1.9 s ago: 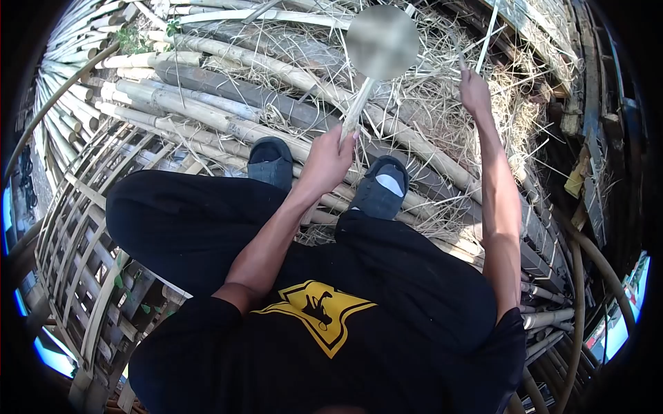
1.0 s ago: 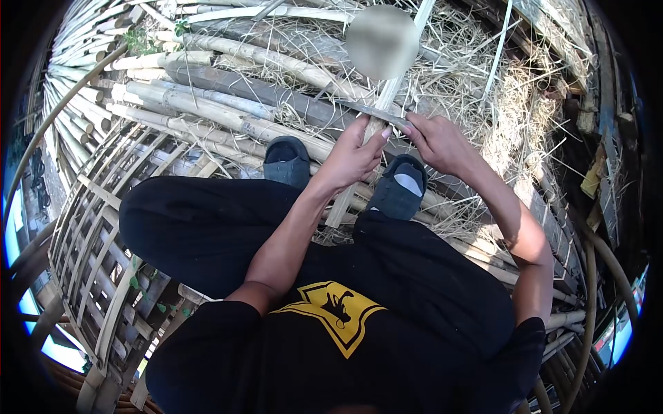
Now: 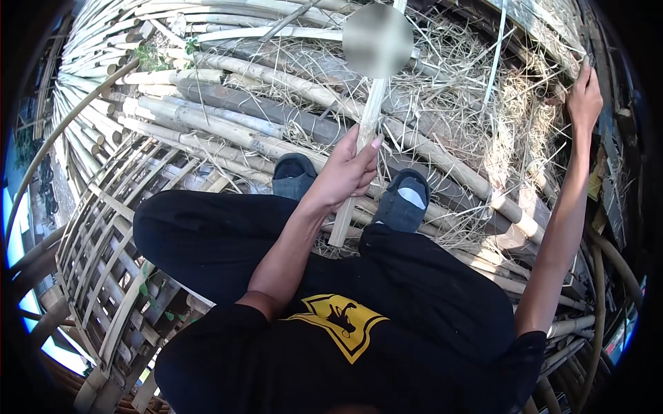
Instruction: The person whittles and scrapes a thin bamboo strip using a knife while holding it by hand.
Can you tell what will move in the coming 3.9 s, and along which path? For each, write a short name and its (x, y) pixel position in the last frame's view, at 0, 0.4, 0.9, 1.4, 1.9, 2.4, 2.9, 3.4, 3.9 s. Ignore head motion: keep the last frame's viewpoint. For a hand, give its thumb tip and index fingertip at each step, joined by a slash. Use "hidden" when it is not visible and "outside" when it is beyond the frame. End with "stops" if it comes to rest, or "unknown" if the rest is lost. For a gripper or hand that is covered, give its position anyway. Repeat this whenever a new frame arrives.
flat pale bamboo strip: (370, 117) (370, 126) (373, 125) (382, 120) (382, 123) (384, 116) (389, 140) (405, 119) (361, 95)
knife with black handle: (587, 57) (391, 114) (405, 115) (431, 89) (409, 109) (596, 71) (475, 64) (442, 21) (368, 40)
left hand: (381, 140)/(383, 138) (367, 131)/(380, 146) (370, 138)/(377, 155) (376, 137)/(382, 156) (377, 136)/(381, 155) (375, 142)/(380, 160) (389, 156)/(379, 157) (401, 149)/(403, 148) (375, 112)/(376, 113)
right hand: (585, 62)/(582, 69) (408, 128)/(417, 131) (426, 114)/(435, 116) (445, 102)/(455, 114) (423, 113)/(437, 111) (591, 81)/(575, 91) (446, 85)/(454, 73) (426, 57)/(432, 39) (357, 57)/(370, 39)

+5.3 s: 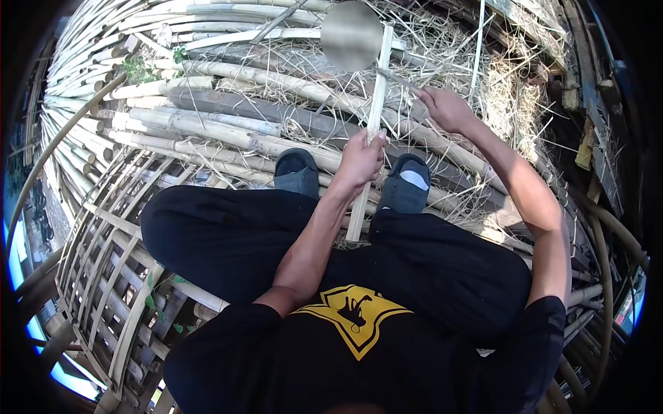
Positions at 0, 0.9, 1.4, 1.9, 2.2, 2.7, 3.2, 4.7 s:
flat pale bamboo strip: (373, 126) (376, 133) (364, 119) (275, 102) (154, 91) (268, 54) (285, 78) (331, 117)
knife with black handle: (406, 84) (388, 118) (451, 98) (406, 71) (402, 46) (380, 54) (344, 80) (337, 124)
left hand: (386, 133)/(381, 143) (388, 137)/(389, 141) (380, 123)/(379, 127) (303, 102)/(309, 84) outside (285, 37)/(300, 41) (299, 79)/(296, 86) (334, 128)/(340, 127)
right hand: (418, 93)/(426, 97) (402, 124)/(412, 125) (444, 109)/(446, 129) (391, 81)/(392, 92) (387, 44)/(400, 63) (367, 58)/(380, 72) (346, 98)/(357, 117) (357, 131)/(368, 137)

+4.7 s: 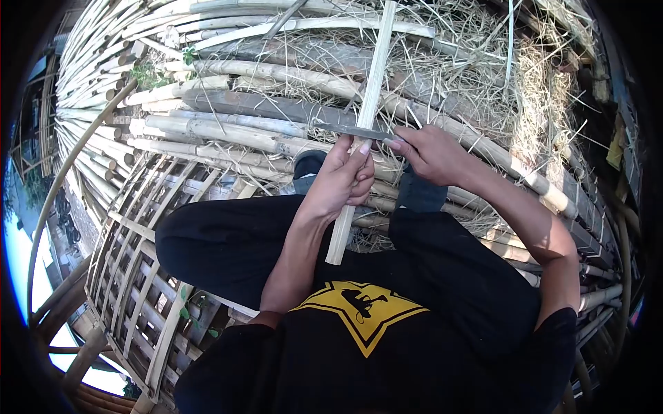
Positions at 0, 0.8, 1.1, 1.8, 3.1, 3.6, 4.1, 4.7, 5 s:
flat pale bamboo strip: (364, 128) (375, 131) (352, 148) (414, 114) (403, 115) (385, 117) (383, 120) (334, 116) (396, 119)
knife with black handle: (371, 134) (403, 85) (390, 120) (431, 59) (457, 64) (393, 142) (392, 141) (420, 121) (401, 135)
left hand: (368, 142)/(374, 138) (377, 147)/(371, 137) (372, 155)/(363, 138) (410, 150)/(417, 153) (408, 170)/(399, 164) (404, 163)/(393, 158) (407, 154)/(399, 152) (358, 125)/(364, 134) (398, 145)/(403, 153)
right hand: (393, 143)/(405, 146) (422, 107)/(427, 85) (420, 127)/(420, 116) (405, 74)/(396, 90) (469, 85)/(478, 95) (415, 151)/(423, 143) (416, 152)/(422, 143) (436, 138)/(444, 143) (421, 144)/(431, 150)

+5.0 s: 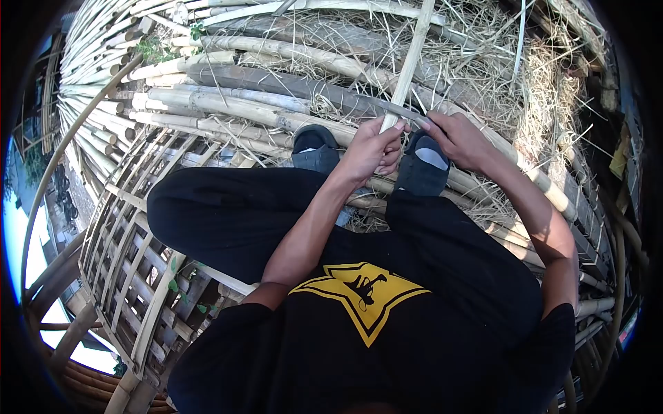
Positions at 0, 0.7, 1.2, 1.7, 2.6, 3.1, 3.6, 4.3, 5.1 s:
flat pale bamboo strip: (400, 95) (393, 89) (397, 86) (394, 83) (395, 67) (350, 89) (399, 112) (384, 105) (370, 104)
knife with black handle: (404, 113) (406, 103) (400, 107) (404, 97) (414, 56) (415, 84) (441, 46) (398, 107) (531, 19)
left hand: (400, 121)/(405, 130) (397, 120)/(399, 129) (397, 118)/(406, 123) (395, 112)/(403, 117) (410, 125)/(417, 130) (375, 113)/(357, 85) (403, 135)/(391, 135) (389, 116)/(384, 117) (377, 122)/(376, 126)
right hand: (424, 122)/(434, 131) (430, 108)/(437, 107) (424, 116)/(435, 123) (423, 101)/(436, 101) (397, 85)/(392, 92) (444, 101)/(435, 51) (445, 77)/(449, 48) (416, 120)/(429, 122) (534, 33)/(531, 45)

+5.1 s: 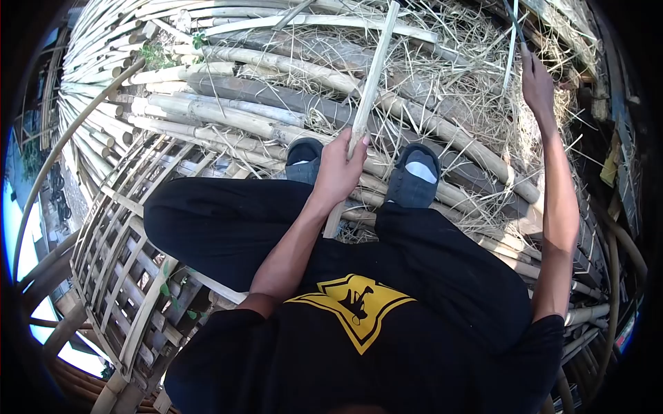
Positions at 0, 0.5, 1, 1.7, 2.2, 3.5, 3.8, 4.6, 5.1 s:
flat pale bamboo strip: (362, 118) (376, 117) (375, 122) (383, 119) (375, 121) (366, 138) (359, 148) (366, 143) (372, 136)
knife with black handle: (519, 33) (390, 116) (390, 131) (425, 87) (410, 97) (384, 127) (390, 112) (381, 129) (524, 79)
left hand: (367, 136)/(366, 140) (387, 129)/(386, 133) (391, 143)/(384, 142) (388, 134)/(392, 140) (383, 131)/(383, 140) (378, 137)/(380, 142) (373, 143)/(375, 149) (379, 143)/(379, 150) (380, 138)/(383, 151)
right hand: (522, 47)/(519, 60) (411, 127)/(420, 130) (411, 139)/(419, 139) (442, 103)/(452, 115) (433, 94)/(444, 103) (398, 136)/(412, 141) (404, 120)/(416, 127) (395, 134)/(408, 139) (523, 79)/(517, 102)

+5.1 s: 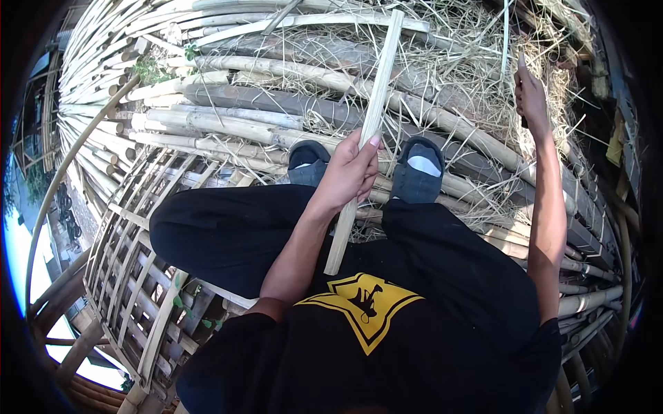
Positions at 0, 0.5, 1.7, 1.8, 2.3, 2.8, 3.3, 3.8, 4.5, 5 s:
flat pale bamboo strip: (369, 135) (382, 162) (356, 153) (362, 151) (366, 155) (364, 154) (360, 153) (365, 155) (369, 154) (399, 119)
knife with black handle: (521, 62) (429, 68) (484, 30) (484, 25) (431, 49) (395, 86) (478, 41) (394, 98) (411, 89) (453, 53)
left hand: (377, 137)/(382, 149) (394, 144)/(398, 159) (370, 134)/(371, 142) (374, 130)/(377, 138) (380, 140)/(381, 147) (380, 136)/(383, 146) (373, 140)/(371, 152) (378, 142)/(377, 147) (383, 136)/(386, 147) (395, 146)/(394, 159)
right hand: (520, 61)/(517, 86) (411, 81)/(421, 97) (485, 33)/(494, 52) (487, 32)/(494, 54) (442, 57)/(454, 76) (415, 96)/(435, 110) (483, 44)/(493, 67) (410, 106)/(428, 118) (400, 99)/(397, 119) (431, 53)/(438, 74)

